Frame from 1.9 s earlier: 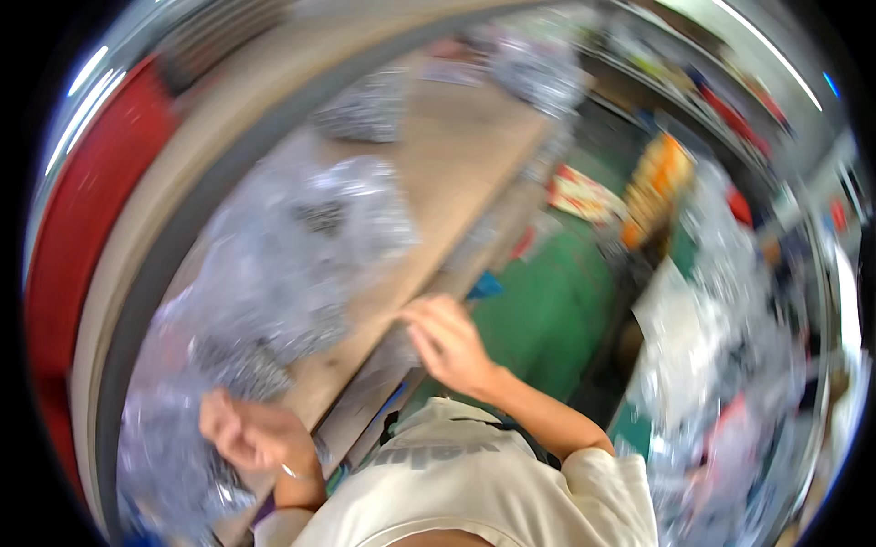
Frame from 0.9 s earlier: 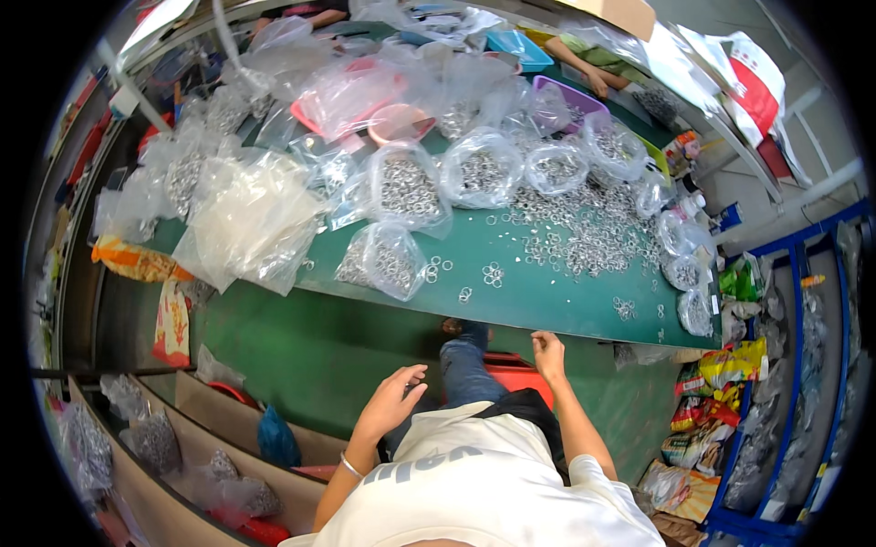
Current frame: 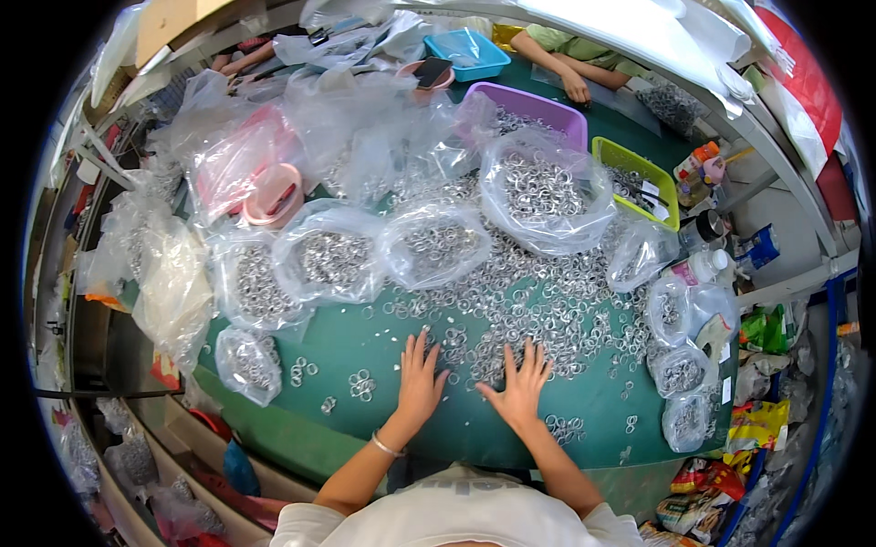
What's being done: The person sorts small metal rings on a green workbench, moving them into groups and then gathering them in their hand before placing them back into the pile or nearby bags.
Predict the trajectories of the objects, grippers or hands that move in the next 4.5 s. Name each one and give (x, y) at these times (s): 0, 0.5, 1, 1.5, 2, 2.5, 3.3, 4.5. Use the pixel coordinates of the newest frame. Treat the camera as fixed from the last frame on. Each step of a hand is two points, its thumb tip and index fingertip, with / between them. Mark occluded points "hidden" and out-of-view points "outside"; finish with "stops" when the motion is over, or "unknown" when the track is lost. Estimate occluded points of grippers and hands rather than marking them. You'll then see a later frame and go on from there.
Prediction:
left hand: (444, 373)/(438, 345) (461, 385)/(468, 366) (447, 407)/(449, 389) (464, 377)/(466, 355) (464, 388)/(461, 378) (452, 366)/(450, 353) (493, 431)/(501, 418) (496, 403)/(505, 387)
right hand: (483, 383)/(509, 347) (492, 369)/(503, 350) (530, 340)/(542, 326) (526, 340)/(528, 328) (520, 388)/(523, 375) (509, 380)/(513, 373) (535, 377)/(539, 372) (556, 375)/(561, 371)

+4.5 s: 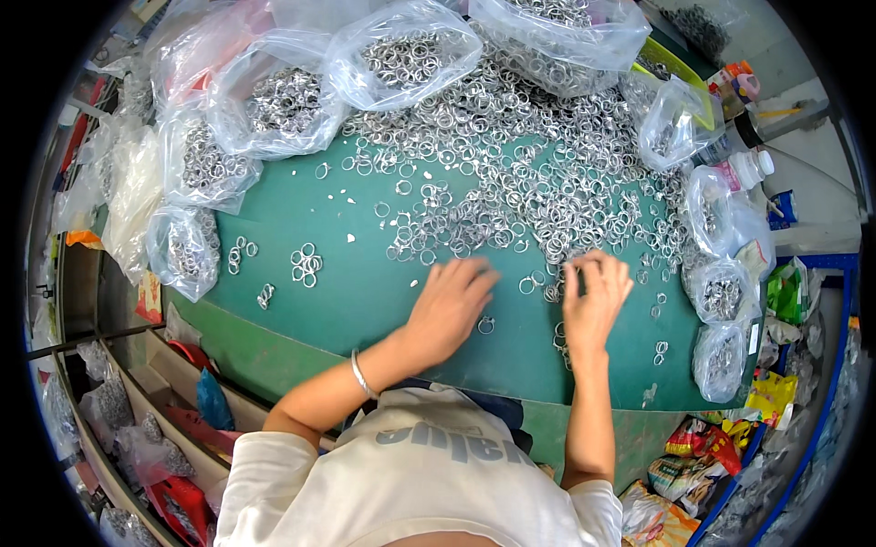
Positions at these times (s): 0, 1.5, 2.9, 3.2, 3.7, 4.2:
left hand: (484, 302)/(497, 276) (480, 294)/(493, 281) (376, 230)/(380, 203) (384, 219)/(386, 201) (402, 239)/(401, 210) (453, 340)/(465, 304)
right hand: (567, 270)/(575, 264) (485, 305)/(490, 292) (495, 218)/(487, 204) (491, 200)/(481, 175) (451, 249)/(451, 243) (473, 336)/(476, 326)

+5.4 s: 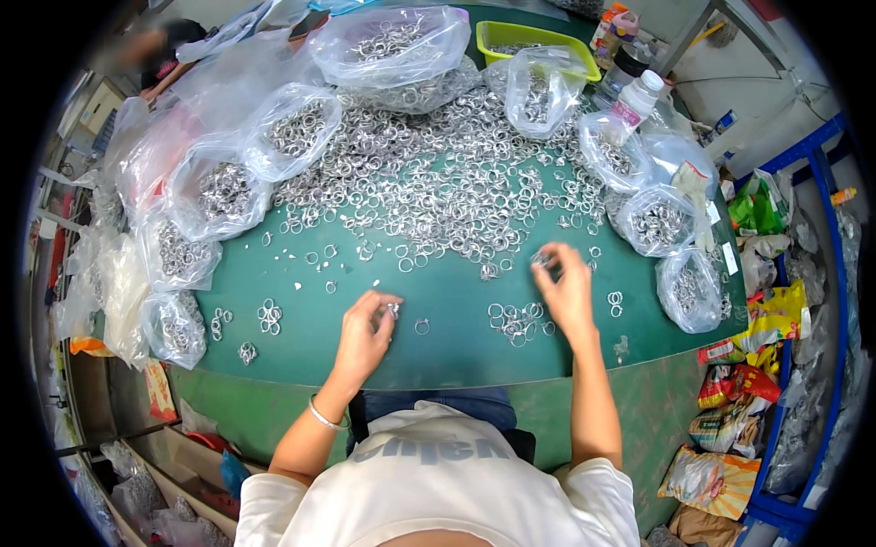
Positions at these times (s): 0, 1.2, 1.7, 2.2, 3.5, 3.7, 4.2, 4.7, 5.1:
small bunch of silver rings: (393, 310) (384, 318) (378, 317) (375, 316) (375, 313) (368, 313) (372, 315) stops
left hand: (388, 312)/(397, 300) (385, 319)/(393, 307) (378, 321)/(388, 308) (379, 319)/(386, 306) (374, 320)/(383, 306) (370, 320)/(379, 305) (374, 321)/(382, 307) stops
right hand: (535, 272)/(541, 251) (452, 219)/(456, 204) (477, 206)/(488, 192) (452, 201)/(453, 206) (429, 238)/(433, 228) (453, 207)/(455, 211) (439, 206)/(447, 197) (435, 201)/(437, 193) (434, 225)/(431, 225)

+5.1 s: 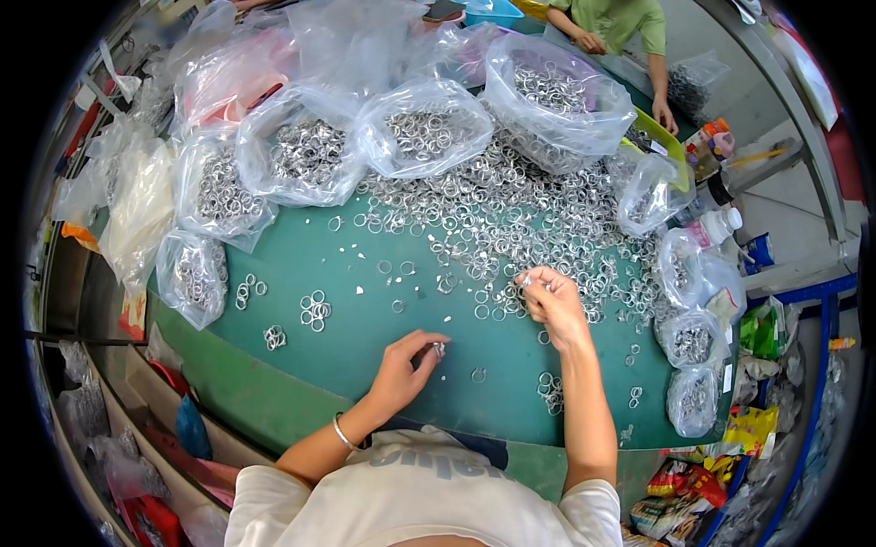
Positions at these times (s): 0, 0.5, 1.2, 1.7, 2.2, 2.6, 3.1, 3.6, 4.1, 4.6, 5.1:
small bunch of silver rings: (439, 349) (450, 342) (455, 354) (445, 354) (286, 329) (275, 332) stops
handful of silver rings: (527, 282) (495, 345) (498, 358) (481, 356) (509, 355) (451, 277) (451, 320) (525, 367) (589, 381) (580, 387) (564, 332)
single silver ring: (479, 372) (479, 372) (479, 372) (479, 372) (479, 372) (479, 372) (479, 372) (479, 372) (515, 373) (540, 372) hidden
left hand: (431, 352)/(445, 342) (448, 349)/(453, 326) (466, 363)/(473, 341) (447, 356)/(451, 339) (294, 334)/(289, 318) (388, 304)/(383, 279) (399, 299)/(396, 288) (411, 309)/(412, 299) (498, 386)/(518, 370) (520, 387)/(535, 373) (519, 329)/(523, 321)
right hand: (519, 282)/(515, 281) (471, 342)/(467, 344) (470, 350)/(476, 355) (484, 330)/(475, 338) (505, 326)/(497, 342) (438, 274)/(442, 259) (448, 320)/(449, 314) (514, 368)/(519, 362) (573, 367)/(578, 374) (575, 378)/(578, 377) (561, 339)/(570, 325)

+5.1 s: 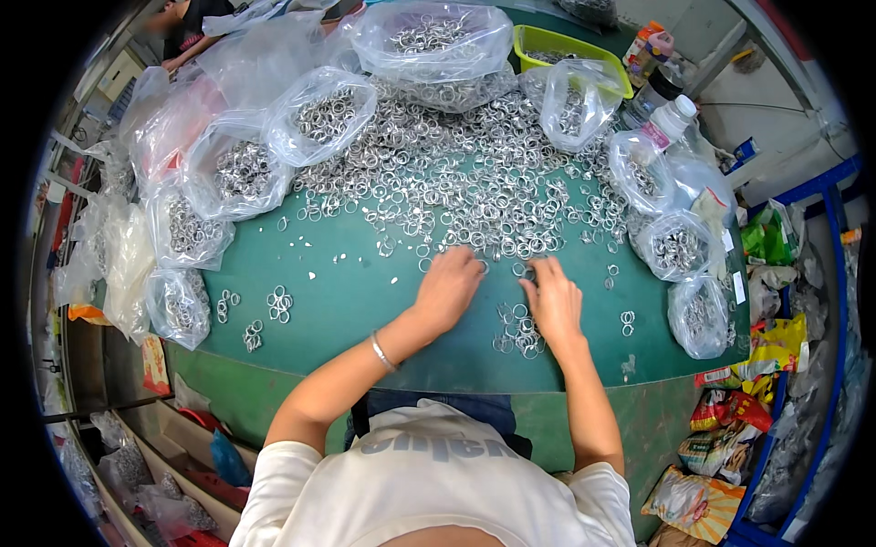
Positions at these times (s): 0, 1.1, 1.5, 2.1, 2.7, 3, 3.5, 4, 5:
handful of silver rings: (530, 271) (563, 304) (572, 266) (597, 275) (592, 278) (559, 245) (574, 224) (566, 218) (536, 208)
left hand: (478, 278)/(479, 269) (491, 271)/(507, 250) (489, 252)/(499, 239) (543, 324)/(556, 303) (520, 245)/(537, 231) (481, 214)/(497, 199) (494, 245)/(503, 228) (439, 182)/(441, 163) (438, 210)/(441, 186)
right hand: (528, 279)/(534, 262) (549, 302)/(549, 298) (568, 264)/(570, 260) (578, 277)/(586, 264) (570, 280)/(574, 268) (544, 249)/(552, 233) (567, 230)/(570, 220) (554, 226)/(558, 210) (537, 209)/(538, 200)

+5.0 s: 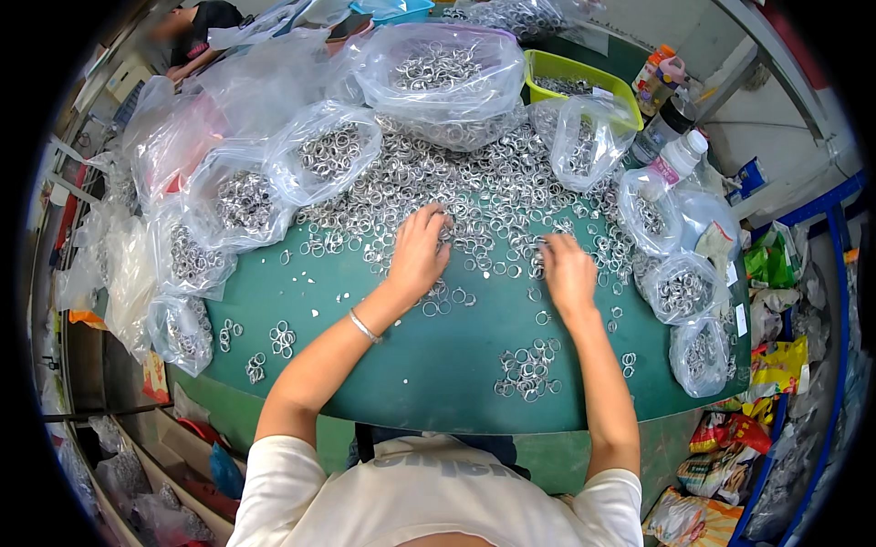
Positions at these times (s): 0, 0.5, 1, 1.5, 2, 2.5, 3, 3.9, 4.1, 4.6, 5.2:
handful of silver rings: (542, 249) (531, 249) hidden hidden hidden hidden (479, 298) (504, 346) (508, 348) (615, 384) (619, 384)
few silver rings: hidden hidden hidden hidden hidden hidden hidden (469, 343) (474, 353) (507, 345) (593, 317)
left hand: (444, 248)/(448, 225) (463, 272)/(474, 259) (454, 291)/(461, 280) (450, 250)/(452, 233) (398, 254)/(405, 231) (397, 256)/(399, 234) (432, 297)/(435, 273) (474, 312)/(489, 323) (479, 322)/(494, 334) (516, 329)/(531, 329) (594, 326)/(600, 313)
right hand: (543, 250)/(545, 241) (528, 247)/(536, 248) (496, 246)/(497, 228) (479, 244)/(485, 225) (513, 254)/(517, 234) (519, 253)/(520, 244) (473, 307)/(480, 289) (479, 341)/(486, 322) (487, 340)/(494, 329) (637, 368)/(625, 378) (627, 375)/(623, 373)

